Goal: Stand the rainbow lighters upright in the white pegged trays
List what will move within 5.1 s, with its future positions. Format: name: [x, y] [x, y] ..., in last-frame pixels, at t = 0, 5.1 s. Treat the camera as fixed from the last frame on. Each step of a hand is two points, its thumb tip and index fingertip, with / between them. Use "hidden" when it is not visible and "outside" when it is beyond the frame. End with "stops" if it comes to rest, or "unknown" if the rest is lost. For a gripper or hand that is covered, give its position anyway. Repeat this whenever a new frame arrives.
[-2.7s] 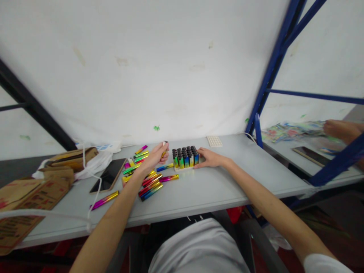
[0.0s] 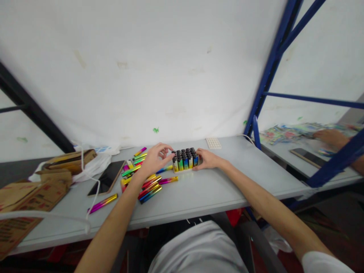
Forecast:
white pegged tray filled with lighters: [185, 162] [188, 145]
white pegged tray: [213, 143] [195, 160]
rainbow lighter with gold base: [175, 162] [179, 147]
left hand: [174, 154]/[173, 152] [165, 218]/[160, 225]
right hand: [193, 170]/[193, 159] [201, 168]/[202, 164]

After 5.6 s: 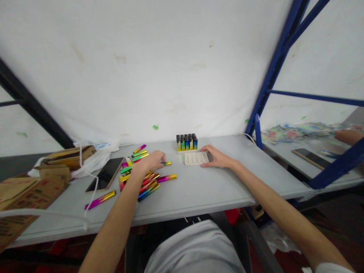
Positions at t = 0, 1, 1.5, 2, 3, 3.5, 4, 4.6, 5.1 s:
white pegged tray: [196, 158] [178, 161] [178, 162] [178, 161] [179, 162] [179, 162] [179, 162] [176, 163] [175, 162]
blue and gold lighter: [165, 164] [162, 150] [166, 153] [168, 153] [177, 146] [182, 151] stops
pink and gold lighter: [167, 178] [167, 178] [167, 178] [167, 178] [167, 178] [167, 178] [167, 178] [167, 178] [171, 168]
left hand: [162, 166]/[164, 163] [172, 146]/[165, 155] [172, 150]/[166, 159] [173, 152]/[170, 151] [183, 145]/[184, 146] [188, 153]/[187, 153] [186, 153]/[185, 153] [176, 155]/[175, 155] [172, 171]/[171, 169]
right hand: [202, 167]/[200, 153] [185, 171]/[183, 153] [187, 171]/[188, 154] [187, 171]/[187, 155] [186, 171]/[185, 156] stops

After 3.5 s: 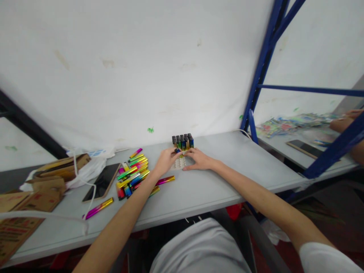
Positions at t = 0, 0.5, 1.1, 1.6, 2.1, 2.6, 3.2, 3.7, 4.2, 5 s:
pink and gold lighter: [165, 180] [165, 180] [165, 180] [169, 170] [165, 147] [163, 154] [163, 154] [170, 156] [178, 157] [180, 156]
left hand: [184, 153]/[183, 154] [183, 153]/[182, 154] [172, 156]/[172, 156] [170, 173]/[168, 171] [167, 139]/[167, 143] [169, 149]/[163, 159] [170, 151]/[166, 161] unknown

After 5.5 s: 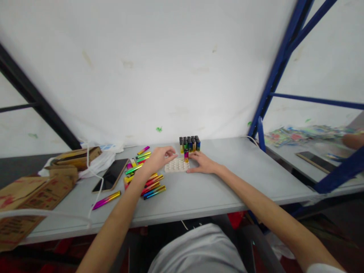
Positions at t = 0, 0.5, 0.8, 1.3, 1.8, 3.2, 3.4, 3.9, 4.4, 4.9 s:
blue and gold lighter: hidden [141, 171] [160, 151] [167, 149] [167, 152] [166, 151] [166, 151] [174, 154] [179, 159] [183, 158]
left hand: [176, 156]/[174, 155] [152, 173]/[146, 173] [167, 152]/[166, 150] [175, 147]/[172, 151] [174, 149]/[168, 160] [170, 151]/[168, 156] [172, 149]/[168, 155] [183, 153]/[177, 154] [181, 152]/[181, 157] [183, 158]/[186, 154]
right hand: [187, 173]/[186, 158] [187, 173]/[185, 159] [186, 173]/[185, 158] [186, 173]/[185, 158] [196, 161]/[193, 157] [194, 157]/[193, 145] [190, 162]/[189, 152] [187, 174]/[185, 158] stops

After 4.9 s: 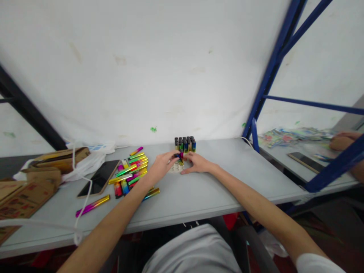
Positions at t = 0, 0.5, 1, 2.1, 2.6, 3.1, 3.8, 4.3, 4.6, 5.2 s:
green and gold lighter: hidden hidden hidden [143, 139] [145, 145] [147, 149] [155, 151] [177, 160] [181, 161] [181, 162]
left hand: [179, 159]/[181, 155] [181, 159]/[187, 153] [147, 154]/[144, 157] [145, 139]/[135, 143] [151, 140]/[149, 143] [153, 146]/[148, 155] [163, 148]/[157, 151] [177, 160]/[178, 158] [181, 160]/[184, 158] [185, 163]/[186, 162]

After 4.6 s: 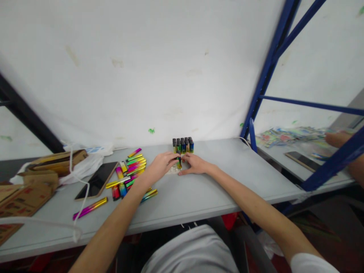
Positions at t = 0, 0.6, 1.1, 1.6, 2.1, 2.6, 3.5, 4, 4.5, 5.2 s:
red and gold lighter: hidden hidden hidden hidden hidden [133, 166] [147, 153] [152, 153] [161, 156] [173, 159]
left hand: [179, 162]/[182, 160] [182, 165]/[184, 163] [181, 163]/[179, 160] [156, 161]/[152, 162] [133, 172]/[131, 167] [137, 170]/[137, 169] [155, 144]/[154, 152] [155, 147]/[150, 159] unknown

